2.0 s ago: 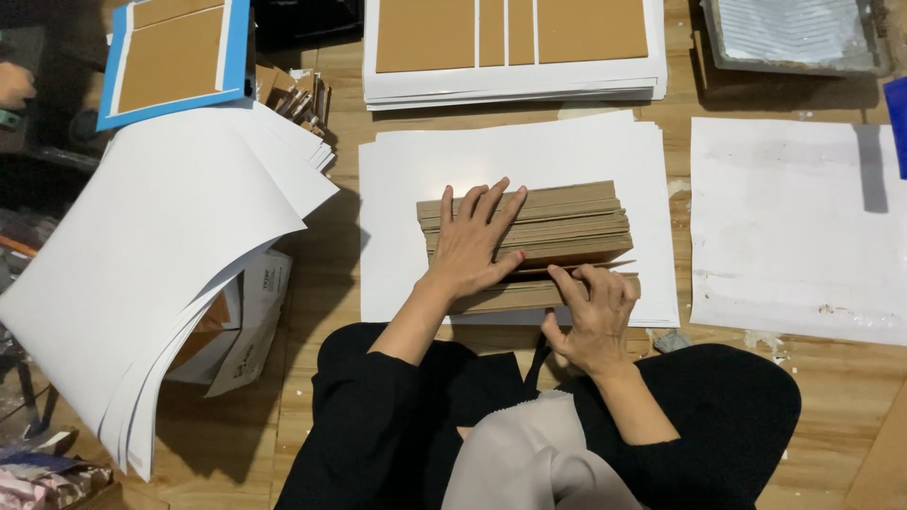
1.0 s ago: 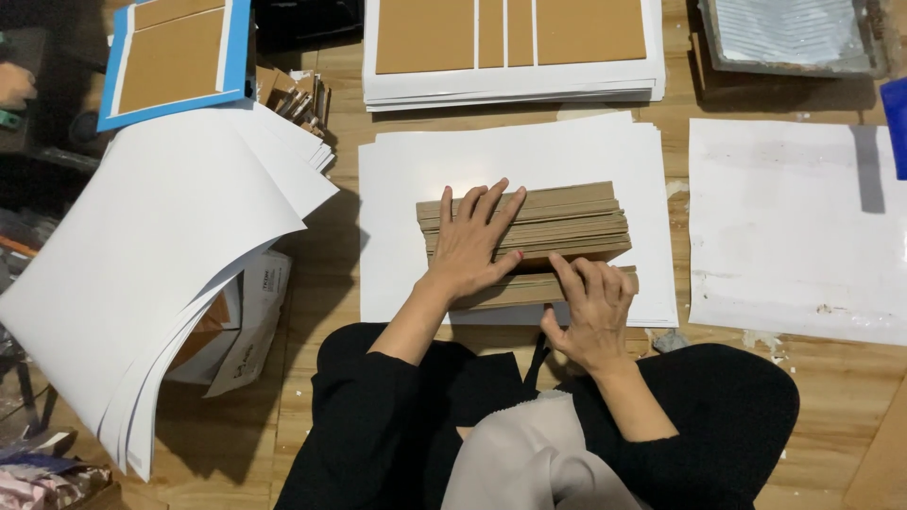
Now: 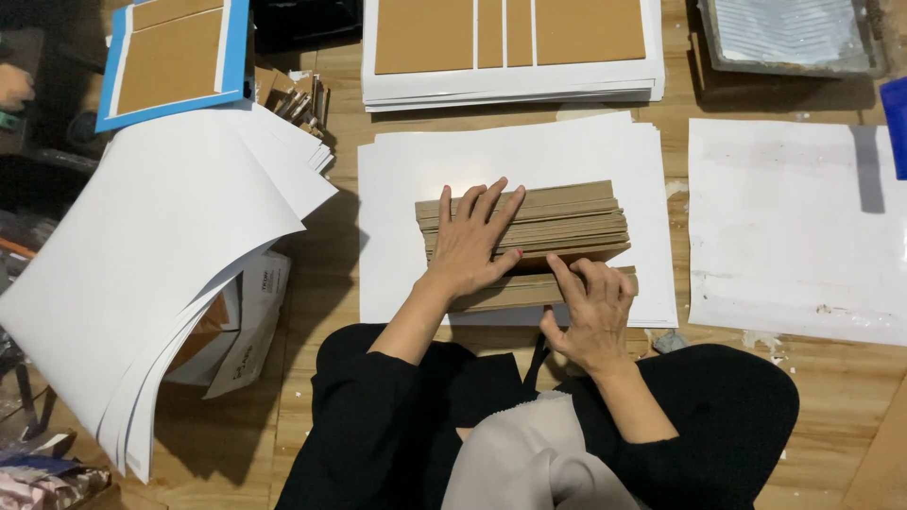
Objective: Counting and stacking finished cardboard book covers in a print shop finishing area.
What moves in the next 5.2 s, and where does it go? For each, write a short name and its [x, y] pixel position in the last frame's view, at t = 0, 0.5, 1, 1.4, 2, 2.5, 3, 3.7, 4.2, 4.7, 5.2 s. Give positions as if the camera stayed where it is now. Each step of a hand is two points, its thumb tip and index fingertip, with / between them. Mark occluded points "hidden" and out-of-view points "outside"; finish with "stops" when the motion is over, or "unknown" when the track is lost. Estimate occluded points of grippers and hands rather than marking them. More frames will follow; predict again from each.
left hand: [518, 254]/[523, 191] [517, 253]/[523, 191] [515, 251]/[523, 190] [516, 256]/[521, 190] [515, 250]/[522, 190] [515, 251]/[521, 191] [514, 247]/[522, 188] [510, 238]/[521, 189] stops

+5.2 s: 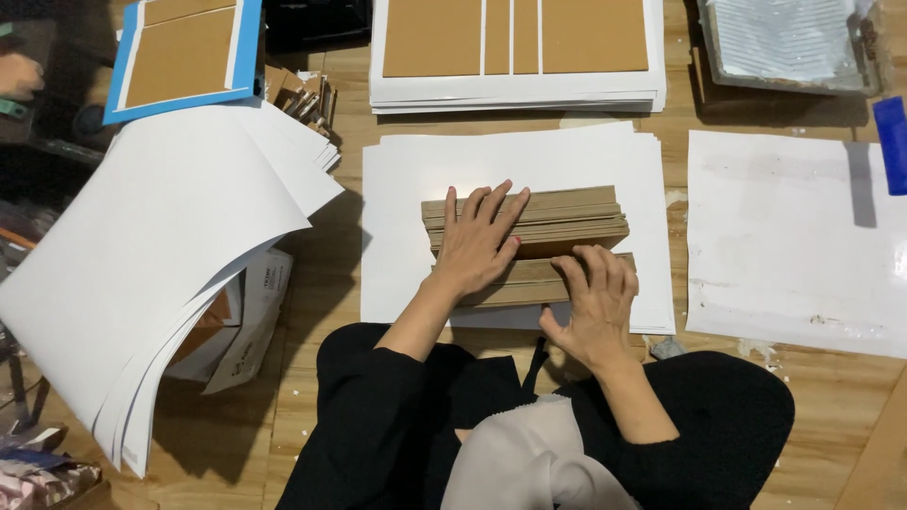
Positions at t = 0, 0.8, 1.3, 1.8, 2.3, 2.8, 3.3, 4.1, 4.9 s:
right hand: [546, 311]/[552, 256] [548, 312]/[550, 251] [548, 311]/[552, 251] [547, 310]/[550, 243] [549, 312]/[552, 244] [549, 314]/[552, 252] [547, 312]/[552, 250] [543, 312]/[551, 247] [543, 311]/[548, 236]

